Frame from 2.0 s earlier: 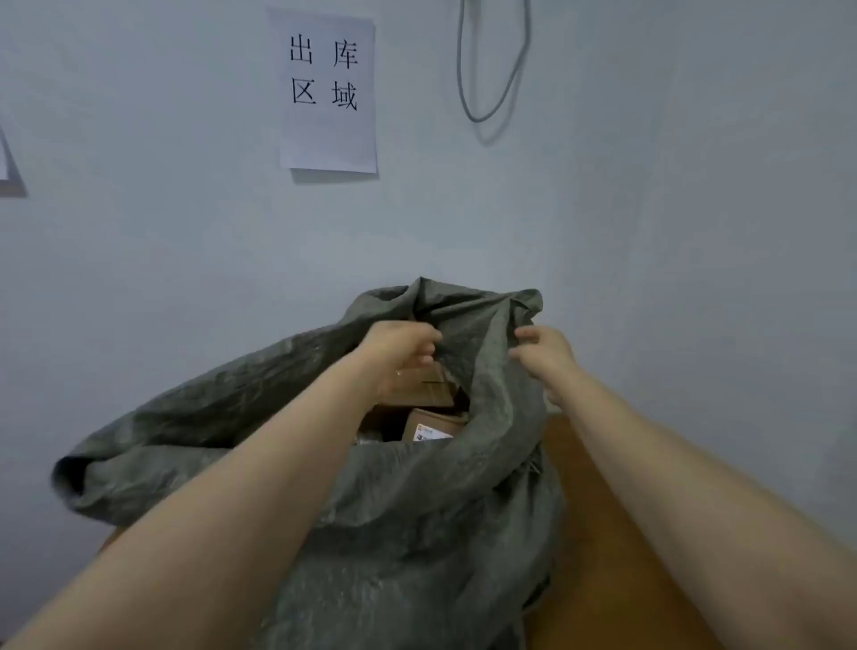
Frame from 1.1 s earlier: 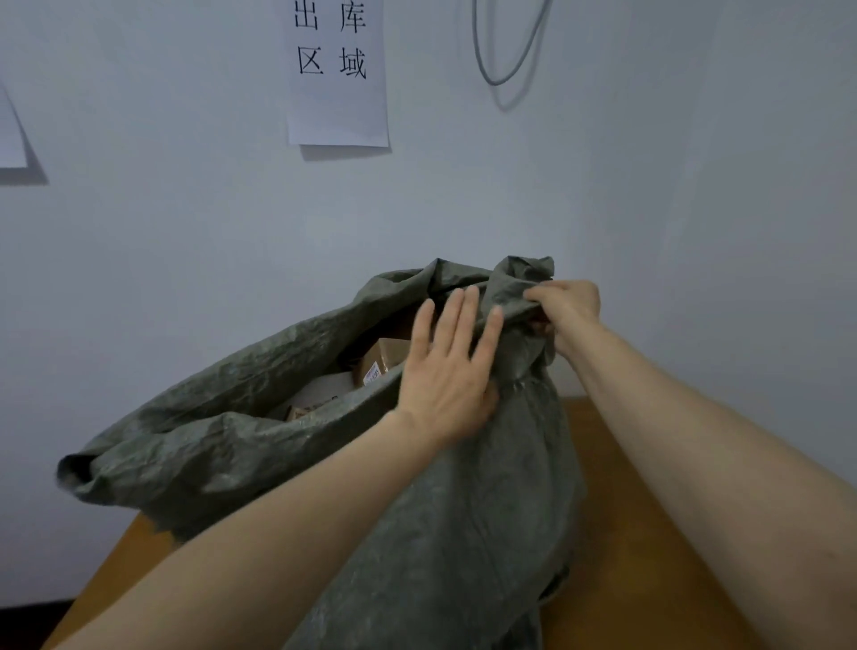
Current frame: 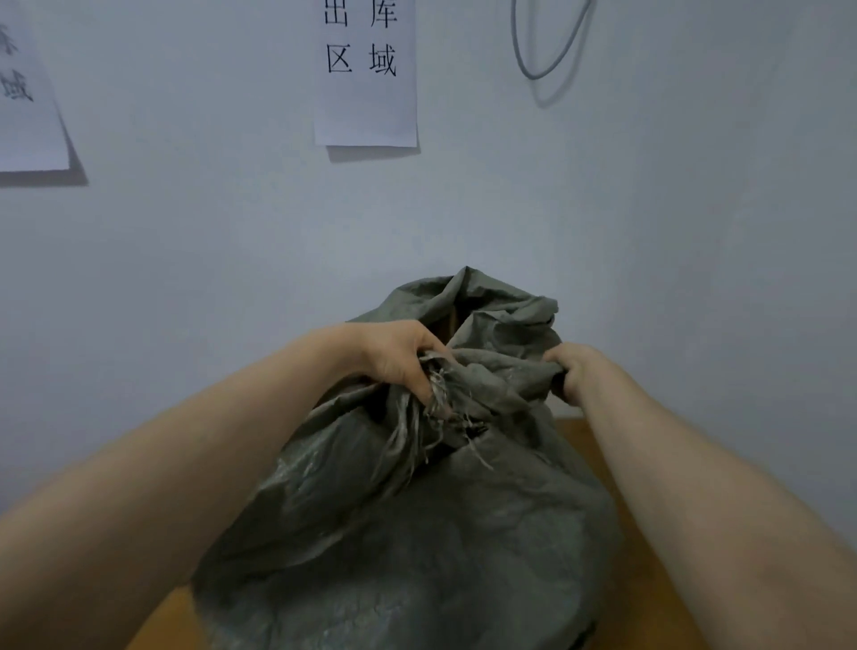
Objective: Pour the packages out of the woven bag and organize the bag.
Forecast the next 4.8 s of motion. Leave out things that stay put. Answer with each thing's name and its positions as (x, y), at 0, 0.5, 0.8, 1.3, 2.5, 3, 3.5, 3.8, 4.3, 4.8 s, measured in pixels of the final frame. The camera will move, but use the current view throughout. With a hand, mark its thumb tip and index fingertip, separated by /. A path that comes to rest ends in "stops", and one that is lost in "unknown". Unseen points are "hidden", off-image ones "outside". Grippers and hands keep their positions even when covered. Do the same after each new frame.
gray-green woven bag: (415, 482) (438, 433) (459, 395) (496, 394) (468, 409) (473, 376) (478, 399) (465, 409) (447, 414) (436, 386)
left hand: (441, 412)/(465, 390) (482, 343)/(487, 326) (466, 270)/(466, 264) (531, 270)/(527, 273) (485, 335)/(479, 228) (478, 227)/(459, 223) (487, 255)/(495, 252) (485, 279)/(492, 281) (420, 364)/(405, 250) (400, 223)/(406, 219)
right hand: (538, 371)/(540, 365) (597, 277)/(632, 272) (629, 196)/(631, 176) (695, 207)/(687, 200) (573, 308)/(561, 299) (592, 236)/(590, 194) (521, 309)/(530, 209) (472, 314)/(475, 260) (494, 310)/(500, 296) (493, 271)/(495, 244)

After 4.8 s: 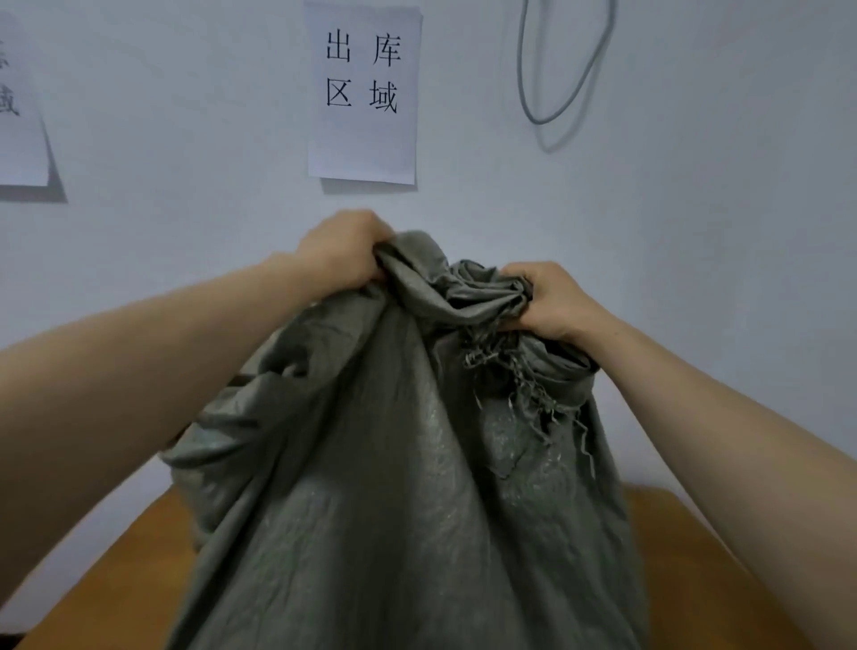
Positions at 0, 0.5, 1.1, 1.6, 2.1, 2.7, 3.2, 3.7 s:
gray-green woven bag: (408, 462) (402, 503) (399, 518) (413, 497) (409, 510) (425, 540) (429, 554) (445, 550)
left hand: (379, 266)/(386, 262) (405, 307)/(424, 305) (339, 458)/(323, 329) (341, 306)/(341, 312) (395, 327)/(399, 328) (447, 384)/(416, 402) (409, 424)/(409, 395) (314, 395)/(316, 406)
right hand: (484, 326)/(487, 297) (408, 387)/(410, 276) (457, 372)/(445, 353) (436, 378)/(425, 275) (429, 353)/(421, 331) (430, 373)/(426, 360) (414, 465)/(379, 368) (469, 394)/(466, 384)

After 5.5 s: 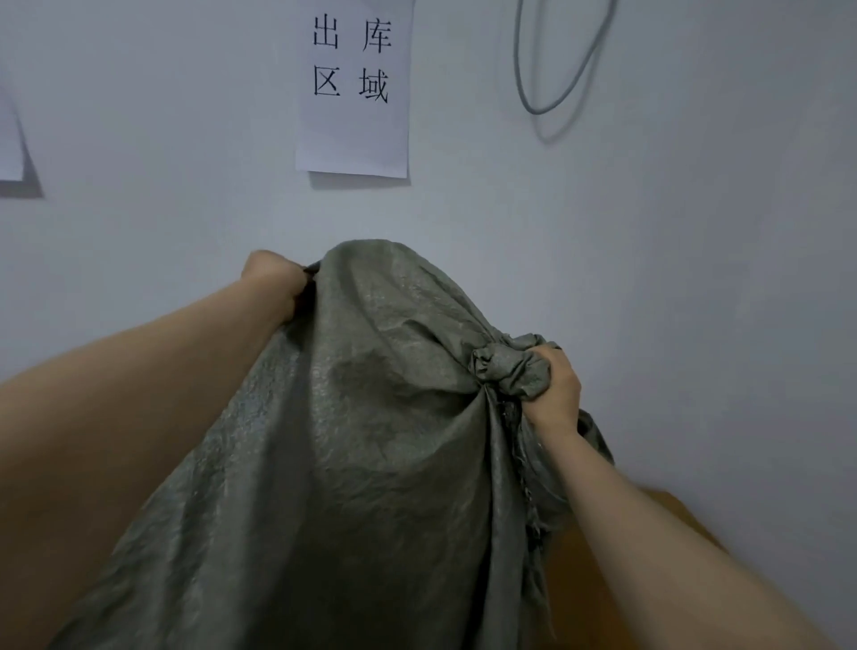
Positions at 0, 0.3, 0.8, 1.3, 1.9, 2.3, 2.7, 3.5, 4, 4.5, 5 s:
gray-green woven bag: (368, 462) (414, 498) (518, 567) (537, 623) outside outside outside outside (747, 616) (657, 547) (630, 520)
left hand: (273, 279)/(286, 275) (408, 313)/(400, 315) (561, 408)/(563, 415) (521, 402)/(526, 410) outside outside outside (697, 363)/(696, 361) (719, 359)/(710, 369) (535, 452)/(520, 457) (499, 375)/(488, 391)
right hand: (517, 368)/(514, 355) (570, 426)/(560, 417) (673, 591)/(684, 519) (532, 532)/(553, 450) (422, 561)/(509, 502) (448, 607)/(482, 634) (576, 512)/(587, 544) outside/(809, 383) (813, 451)/(785, 438) (796, 429)/(788, 420) (716, 389)/(698, 396)

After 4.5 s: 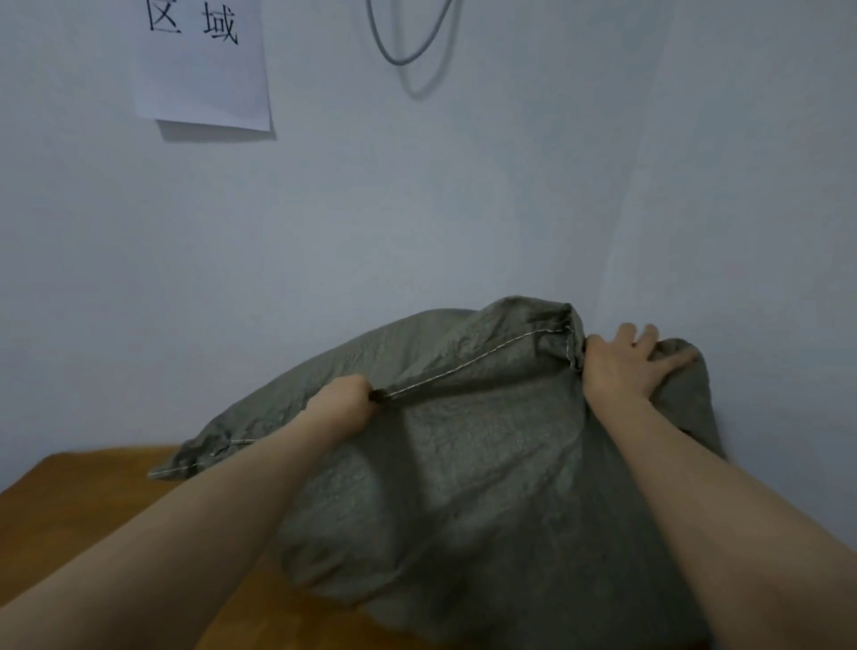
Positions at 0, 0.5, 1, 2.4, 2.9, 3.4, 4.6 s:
gray-green woven bag: (475, 476) (456, 455) (442, 398) (445, 420) (448, 426) (450, 386) (438, 390)
left hand: (374, 400)/(365, 406) (339, 328)/(335, 345) (300, 183)/(299, 203) (349, 280)/(269, 256) (306, 301)/(270, 312) (297, 178)/(298, 182) (316, 191)/(320, 218)
right hand: (596, 364)/(596, 357) (537, 332)/(528, 340) (549, 249)/(535, 248) (545, 309)/(540, 302) (542, 323)/(542, 325) (573, 262)/(561, 255) (548, 260)/(538, 268)

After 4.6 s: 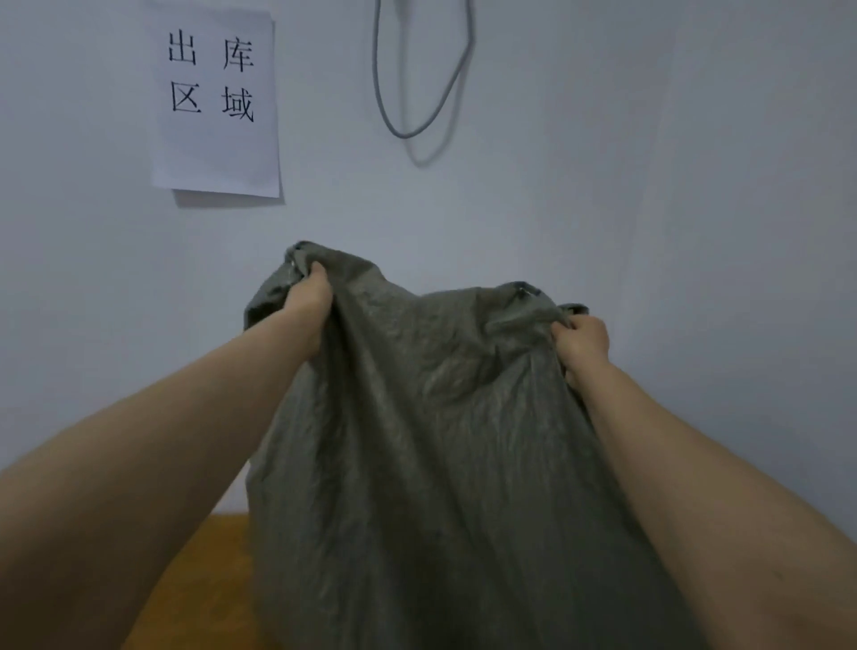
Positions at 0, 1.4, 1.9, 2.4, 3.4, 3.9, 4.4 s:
gray-green woven bag: (442, 469) (484, 583) (476, 581) (476, 568) (469, 528) (461, 484) (462, 477)
left hand: (318, 261)/(322, 285) (426, 557)/(407, 451) (422, 493)/(410, 461) (436, 495)/(405, 391) (433, 395)/(408, 383) (426, 317)/(404, 308) (412, 295)/(399, 292)
right hand: (556, 327)/(546, 334) (508, 507)/(494, 459) (527, 451)/(520, 450) (506, 487)/(546, 392) (499, 403)/(497, 383) (497, 322)/(497, 317) (493, 308)/(497, 303)

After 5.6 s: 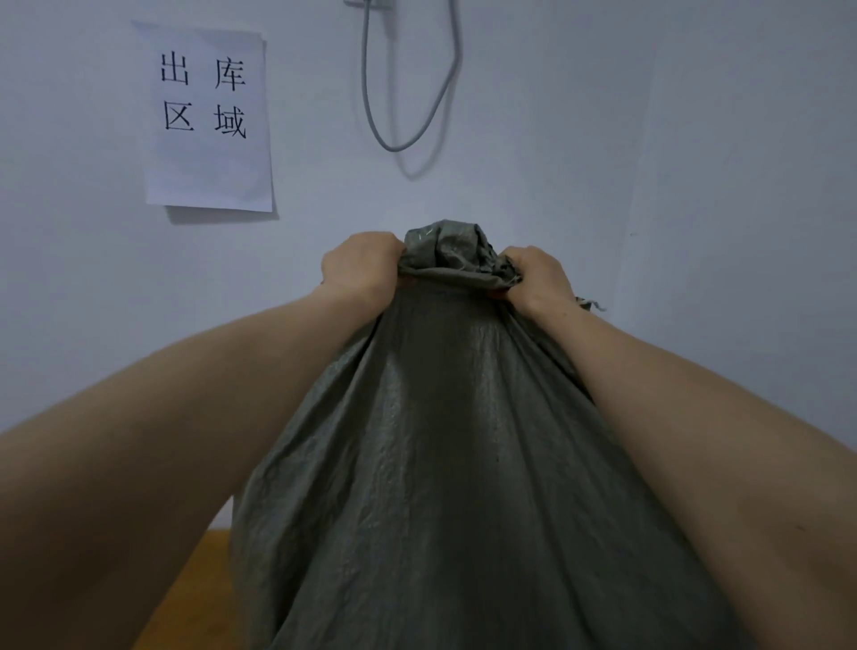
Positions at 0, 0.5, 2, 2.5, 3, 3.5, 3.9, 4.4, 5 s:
gray-green woven bag: (455, 462) (448, 448) (466, 528) (461, 472) (457, 466) (459, 490) (455, 520) (436, 537) (430, 539)
left hand: (396, 263)/(394, 262) (387, 226)/(383, 229) (477, 367)/(456, 341) (436, 276)/(409, 261) (421, 266)/(398, 255) (420, 299)/(404, 287) (456, 375)/(448, 359) (385, 451)/(334, 337) (330, 443)/(310, 436)
right hand: (496, 282)/(493, 277) (493, 251)/(493, 249) (556, 466)/(565, 454) (561, 317)/(548, 311) (553, 296)/(539, 287) (528, 336)/(532, 274) (436, 411)/(435, 286) (452, 373)/(451, 341) (474, 416)/(465, 378)

